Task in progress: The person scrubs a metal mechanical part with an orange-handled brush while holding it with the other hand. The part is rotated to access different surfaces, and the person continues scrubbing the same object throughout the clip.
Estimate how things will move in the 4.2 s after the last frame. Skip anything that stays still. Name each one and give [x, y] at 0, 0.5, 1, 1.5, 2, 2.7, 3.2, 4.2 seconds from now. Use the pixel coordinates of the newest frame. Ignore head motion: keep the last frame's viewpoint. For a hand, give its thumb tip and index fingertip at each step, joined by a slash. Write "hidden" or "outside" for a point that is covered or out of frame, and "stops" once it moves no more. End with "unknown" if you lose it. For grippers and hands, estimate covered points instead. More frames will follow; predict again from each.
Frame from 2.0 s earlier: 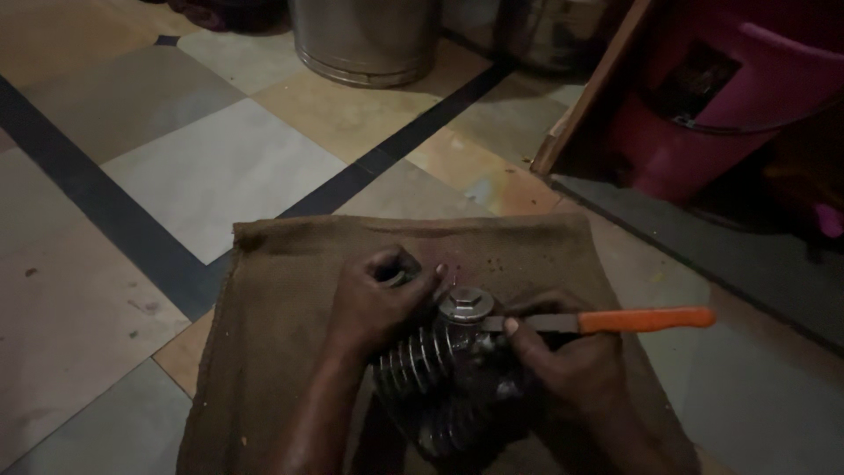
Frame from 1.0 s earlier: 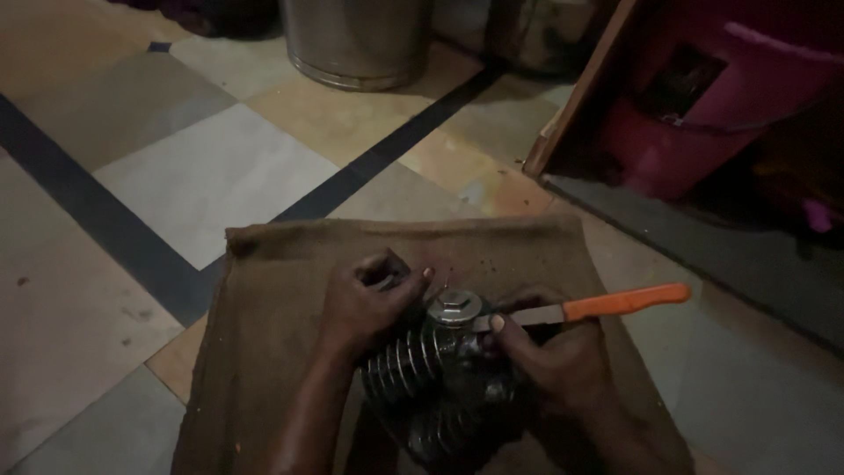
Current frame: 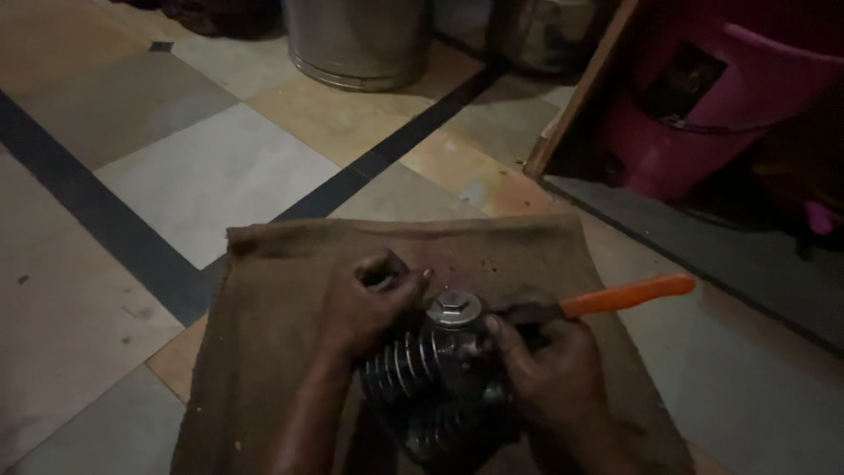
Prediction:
orange-handled scraping tool: [585, 303] [593, 305] [589, 312] [589, 310] [579, 320] [587, 313] stops
right hand: [489, 322]/[493, 320] [502, 321]/[505, 318] [490, 323]/[501, 321] [495, 316]/[504, 323] [489, 329]/[489, 303] [500, 320]/[506, 317] [503, 319]/[509, 323] [499, 319]/[512, 332]

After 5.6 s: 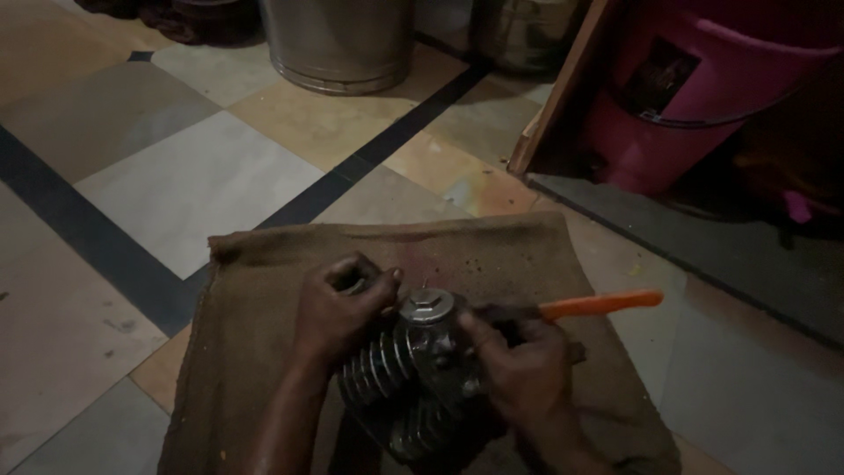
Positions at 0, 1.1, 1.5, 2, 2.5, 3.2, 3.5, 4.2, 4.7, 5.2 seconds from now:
orange-handled scraping tool: [559, 309] [543, 295] [524, 292] [524, 290] [553, 302] [522, 325] [535, 311] [471, 430] [529, 361] [559, 322]
left hand: [394, 276]/[386, 294] [406, 278]/[393, 293] stops
right hand: [473, 320]/[473, 314] [459, 330]/[456, 327] [454, 333]/[462, 331] [447, 338]/[446, 335] [467, 344]/[465, 338] [459, 339]/[453, 335] [457, 329]/[454, 334] [425, 374]/[422, 354] [453, 339]/[448, 328] [471, 337]/[472, 334]

